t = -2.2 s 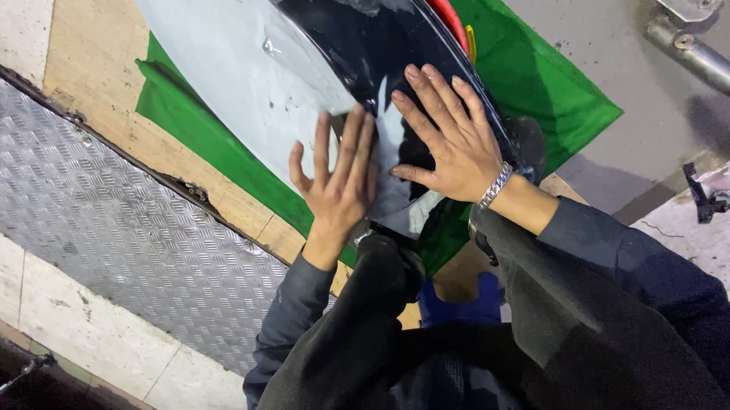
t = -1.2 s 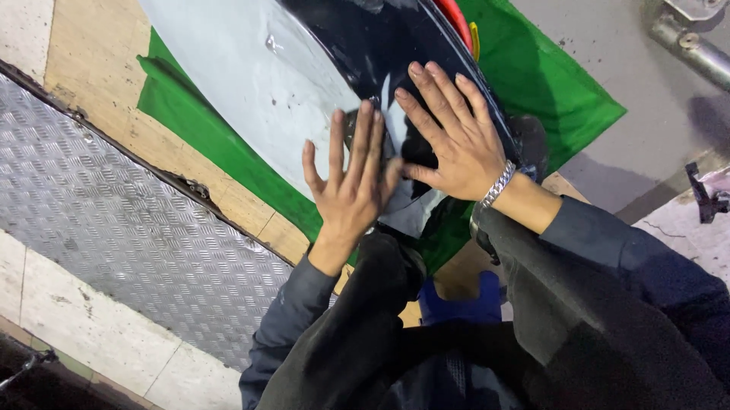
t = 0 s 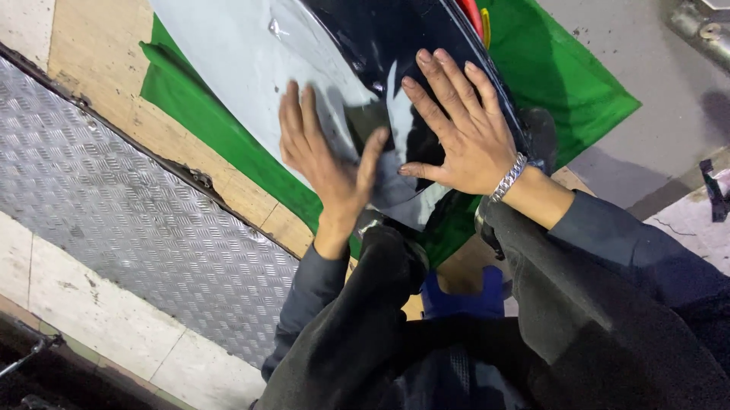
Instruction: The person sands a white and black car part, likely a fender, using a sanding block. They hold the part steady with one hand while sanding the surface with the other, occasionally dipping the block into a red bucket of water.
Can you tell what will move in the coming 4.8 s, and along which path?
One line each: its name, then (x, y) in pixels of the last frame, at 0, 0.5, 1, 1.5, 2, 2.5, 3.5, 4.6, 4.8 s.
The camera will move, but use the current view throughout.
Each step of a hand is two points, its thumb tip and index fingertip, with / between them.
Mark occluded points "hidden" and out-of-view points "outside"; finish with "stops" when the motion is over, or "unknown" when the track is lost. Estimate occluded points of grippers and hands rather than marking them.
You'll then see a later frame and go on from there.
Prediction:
small dark sanding block: (366, 123) (368, 102) (362, 81) (358, 110) (361, 119) (351, 105) (355, 100) (346, 78) (358, 102)
white and black car fender: (340, 73) (350, 71) (346, 54) (334, 67) (329, 65) (329, 64) stops
left hand: (386, 130)/(304, 90) (388, 99)/(312, 61) (383, 74)/(319, 33) (378, 103)/(325, 73) (380, 118)/(324, 86) (374, 95)/(307, 62) (378, 88)/(310, 54) (367, 63)/(295, 28) (385, 98)/(302, 53)
right hand: (394, 175)/(406, 80) (396, 168)/(407, 71) (407, 173)/(412, 57) (405, 178)/(408, 64) stops

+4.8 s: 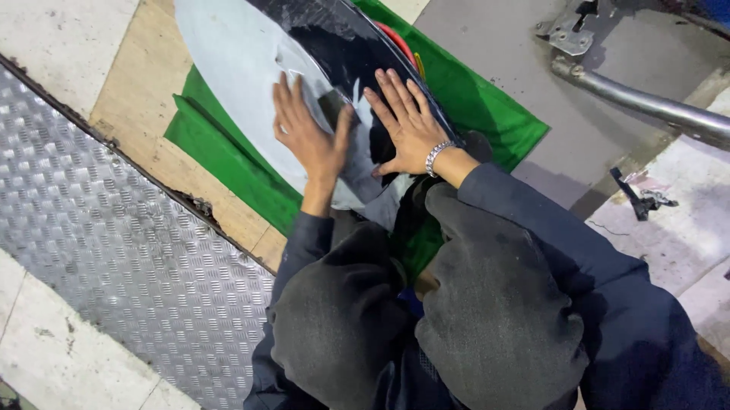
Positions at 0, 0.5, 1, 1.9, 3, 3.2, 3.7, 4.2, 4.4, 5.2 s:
small dark sanding block: (333, 109) (335, 118) (334, 114) (330, 112) (330, 89) (336, 112) (337, 110) (323, 94) (323, 96) (351, 124)
white and black car fender: (316, 83) (316, 89) (317, 92) stops
left hand: (352, 105)/(295, 76) (351, 114)/(296, 87) (352, 110)/(294, 84) (349, 109)/(287, 84) (347, 84)/(284, 59) (355, 111)/(296, 86) (354, 107)/(295, 78) (339, 87)/(281, 63) (339, 92)/(318, 72) (370, 139)/(352, 110)

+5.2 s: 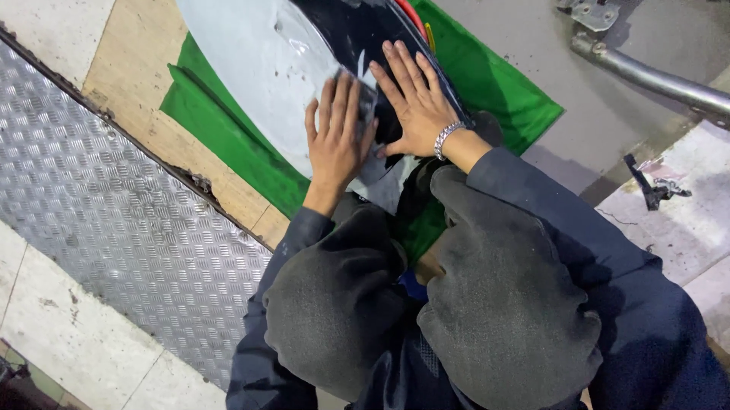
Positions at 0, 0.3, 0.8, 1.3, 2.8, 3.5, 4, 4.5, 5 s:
small dark sanding block: (356, 97) (360, 104) (359, 88) (359, 100) (360, 120) (356, 112) (350, 104) (354, 82) (352, 134)
white and black car fender: (322, 64) (323, 63) (322, 67) (320, 68) (320, 68) (321, 70) (322, 77) (326, 81) (329, 82)
left hand: (376, 115)/(357, 82) (389, 124)/(363, 91) (385, 112)/(358, 75) (390, 125)/(363, 90) (383, 141)/(367, 108) (385, 143)/(361, 106) (385, 128)/(352, 93) (385, 107)/(355, 70) (351, 154)/(358, 139)
right hand: (373, 157)/(371, 62) (382, 145)/(371, 64) (377, 151)/(371, 63) (383, 143)/(370, 63) (374, 153)/(372, 63) (374, 154)/(370, 64) (374, 151)/(370, 64) (371, 156)/(372, 61) (376, 165)/(377, 66)

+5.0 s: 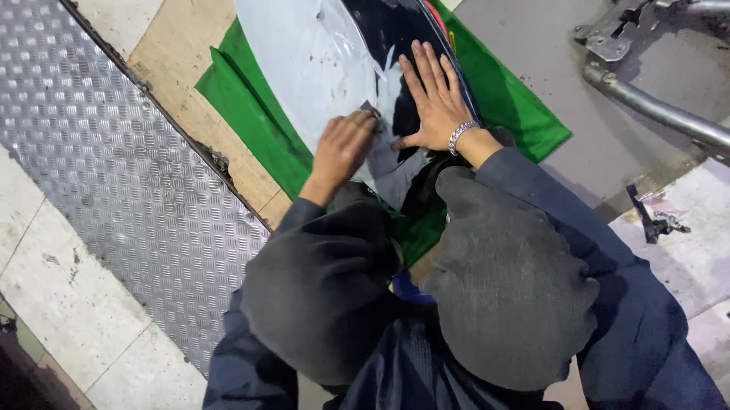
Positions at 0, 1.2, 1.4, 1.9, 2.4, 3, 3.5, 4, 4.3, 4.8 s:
small dark sanding block: (370, 115) (446, 15) (428, 33) (417, 31) (404, 28) (385, 88) (387, 69) (385, 86) (389, 71) (386, 88)
white and black car fender: (356, 64) (336, 62) (345, 58) (342, 62) (351, 67) (357, 67) stops
left hand: (366, 133)/(374, 120) (366, 151)/(346, 107) (363, 155)/(342, 111) (361, 161)/(335, 116) (376, 147)/(356, 102) (386, 140)/(367, 94) stops
right hand: (387, 150)/(401, 56) (458, 5)/(473, 16) (436, 25)/(434, 21) (412, 59)/(419, 66) (423, 18)/(418, 10) (392, 103)/(381, 101) (394, 77)/(382, 70) (387, 99)/(380, 95) (391, 76)/(385, 71) (393, 99)/(381, 93)

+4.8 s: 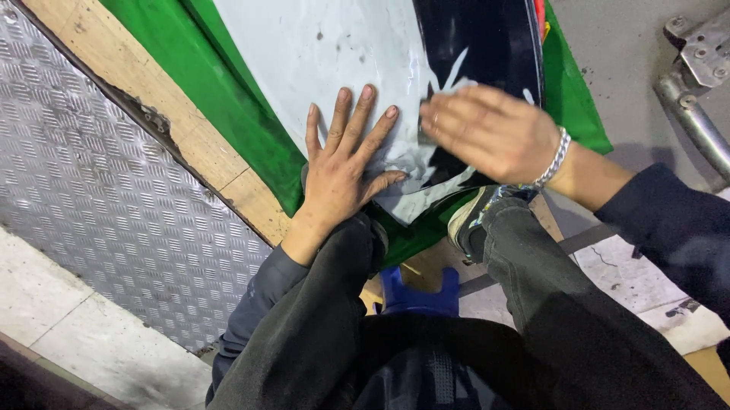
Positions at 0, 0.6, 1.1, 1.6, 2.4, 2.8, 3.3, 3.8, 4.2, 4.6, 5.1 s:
small dark sanding block: (430, 120) (439, 104) (433, 113) (433, 112) (429, 113) (429, 122) (433, 99) (428, 107) (429, 97) (428, 120) (425, 127)
right hand: (437, 138)/(423, 126) (442, 112)/(429, 100) (442, 123)/(428, 112) (446, 142)/(425, 124) (444, 139)/(421, 129) (439, 145)/(421, 137) (429, 131)/(425, 116) (436, 129)/(420, 123) (436, 137)/(421, 123) (443, 140)/(421, 136) (440, 151)/(419, 141)

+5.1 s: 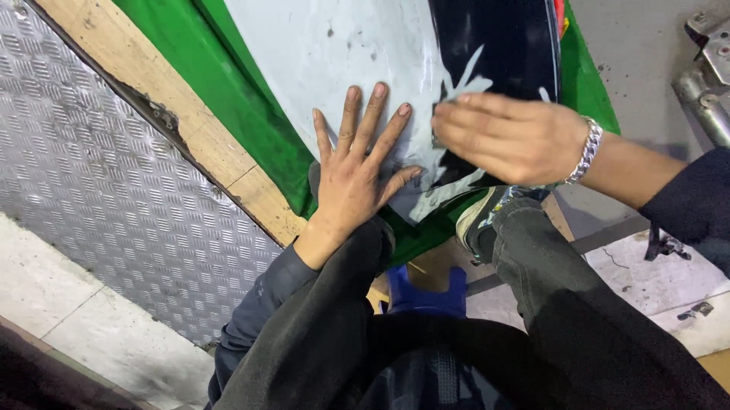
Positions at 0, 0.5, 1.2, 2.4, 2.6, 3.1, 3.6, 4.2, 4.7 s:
small dark sanding block: (440, 123) (451, 90) (439, 120) (436, 133) (449, 96) (436, 135) (439, 125) (439, 134) (444, 112)
right hand: (455, 148)/(434, 137) (462, 126)/(445, 100) (449, 142)/(430, 138) (452, 157)/(431, 147) (466, 121)/(442, 103) (453, 154)/(429, 149) (441, 142)/(430, 134) (446, 146)/(433, 139) (457, 142)/(437, 129)

